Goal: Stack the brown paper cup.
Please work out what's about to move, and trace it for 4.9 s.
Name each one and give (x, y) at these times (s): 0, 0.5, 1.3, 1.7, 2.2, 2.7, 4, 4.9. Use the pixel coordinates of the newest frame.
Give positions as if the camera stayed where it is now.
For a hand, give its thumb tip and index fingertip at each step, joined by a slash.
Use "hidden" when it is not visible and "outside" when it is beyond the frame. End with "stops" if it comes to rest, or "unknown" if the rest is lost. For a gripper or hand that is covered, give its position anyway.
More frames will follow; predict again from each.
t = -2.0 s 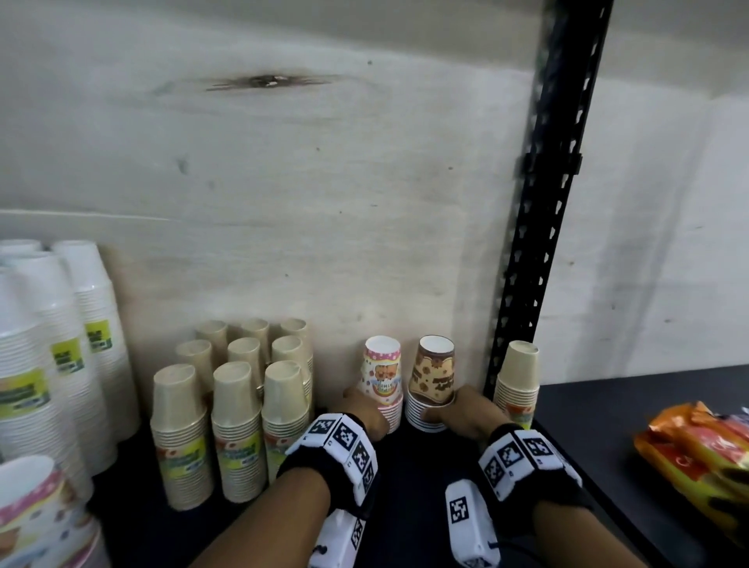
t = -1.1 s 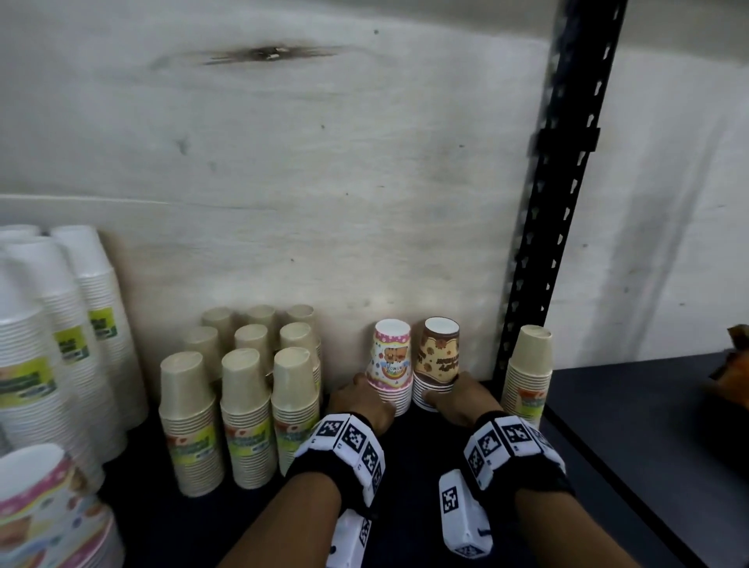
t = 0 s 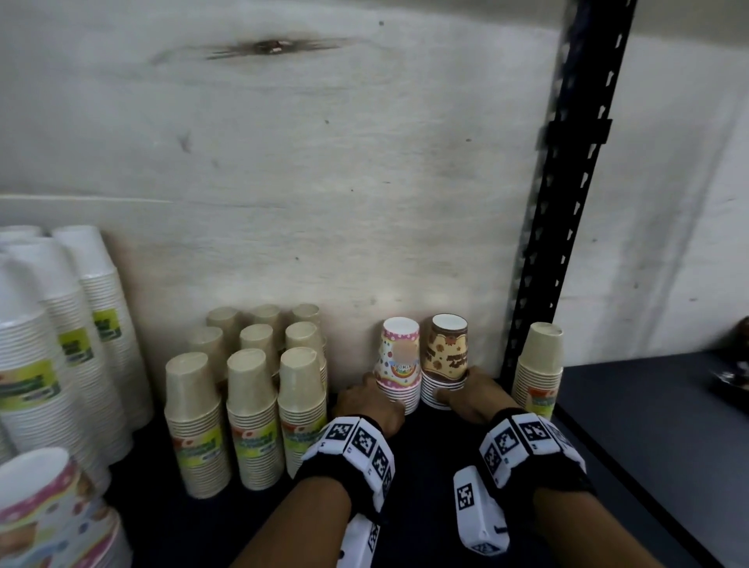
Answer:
brown patterned paper cup stack: (445, 360) (442, 361) (444, 341) stops
pink patterned paper cup stack: (58, 519) (58, 519) (58, 519) (58, 519) (75, 527) (74, 528) (90, 513) (313, 470)
brown patterned paper cup stack: hidden hidden outside outside outside outside (165, 555) (415, 483)
left hand: (400, 399)/(372, 376) (412, 412)/(368, 379) (328, 488)/(300, 500) (46, 566)/outside outside outside outside/(22, 475) (317, 521)/(295, 432)
right hand: (433, 394)/(456, 377) (430, 393)/(465, 379) (364, 492)/(374, 479) (162, 563)/(192, 512) outside/(55, 445) outside/(25, 469) outside/(184, 481) (411, 467)/(413, 392)

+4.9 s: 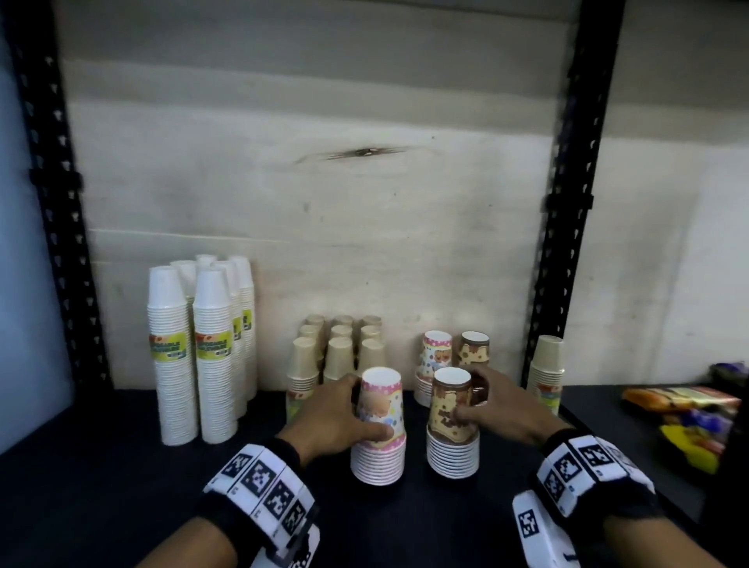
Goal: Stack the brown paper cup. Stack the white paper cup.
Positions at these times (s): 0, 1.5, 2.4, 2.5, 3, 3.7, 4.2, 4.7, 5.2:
pink patterned paper cup stack: (379, 425) (444, 387) (445, 383) (445, 383) (445, 382) (448, 380) (438, 378) stops
brown patterned paper cup stack: (453, 422) (485, 385) (484, 381) (484, 380) (484, 380) (471, 381) stops
plain tan paper cup stack with label: (545, 374) (545, 374) (545, 374) (545, 374) (545, 374) (545, 374) (542, 387) (524, 403) (473, 406)
left hand: (392, 433)/(374, 387) (457, 417)/(433, 392) (458, 426)/(418, 391) (454, 425)/(417, 390) (455, 423)/(418, 388) (445, 429)/(404, 389) (442, 426)/(404, 388) (500, 378)/(474, 366) (492, 365)/(472, 352)
right hand: (449, 415)/(450, 370) (471, 414)/(492, 397) (474, 416)/(499, 393) (470, 418)/(495, 391) (476, 414)/(502, 393) (512, 426)/(526, 440) (532, 400)/(550, 383) (521, 408)/(523, 388) (476, 422)/(470, 389)

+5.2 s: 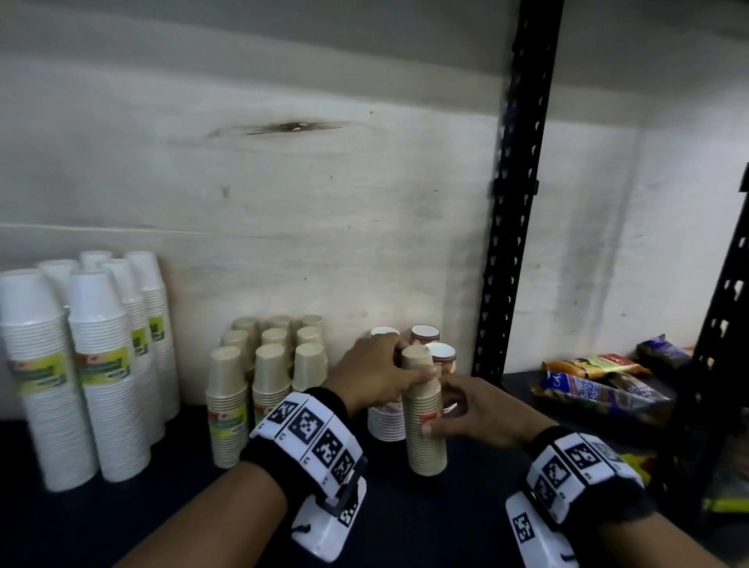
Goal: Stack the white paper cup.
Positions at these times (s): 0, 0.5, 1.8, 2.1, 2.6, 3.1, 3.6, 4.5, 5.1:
plain tan paper cup stack with label: (423, 410) (343, 421) (36, 466) (41, 468) (186, 447) (257, 436) (261, 434) (272, 432) (277, 429)
left hand: (440, 369)/(420, 353) (350, 366)/(342, 353) (34, 420)/(59, 383) (46, 422)/(67, 387) (193, 404)/(209, 373) (271, 394)/(280, 362) (273, 406)/(268, 356) (269, 477)/(262, 440) (264, 469)/(262, 442)
right hand: (424, 431)/(418, 393) (400, 368)/(398, 360) (263, 370)/(251, 350) (262, 369)/(250, 351) (289, 367)/(278, 343) (304, 367)/(293, 344) (310, 369)/(298, 335) (298, 468)/(312, 450) (281, 473)/(290, 446)

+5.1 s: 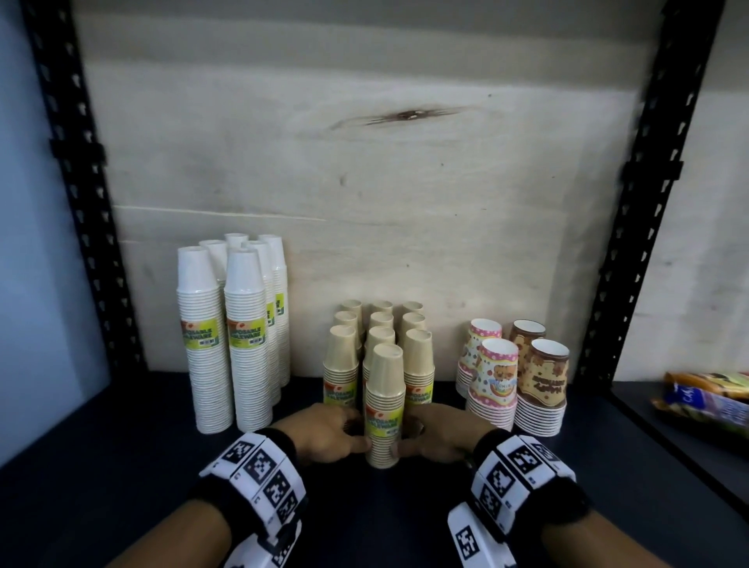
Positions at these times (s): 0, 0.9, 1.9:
left hand: (376, 441)/(369, 417) (354, 428)/(328, 370) (351, 427)/(348, 396)
right hand: (390, 447)/(393, 424) (410, 416)/(425, 385) (408, 414)/(411, 383)

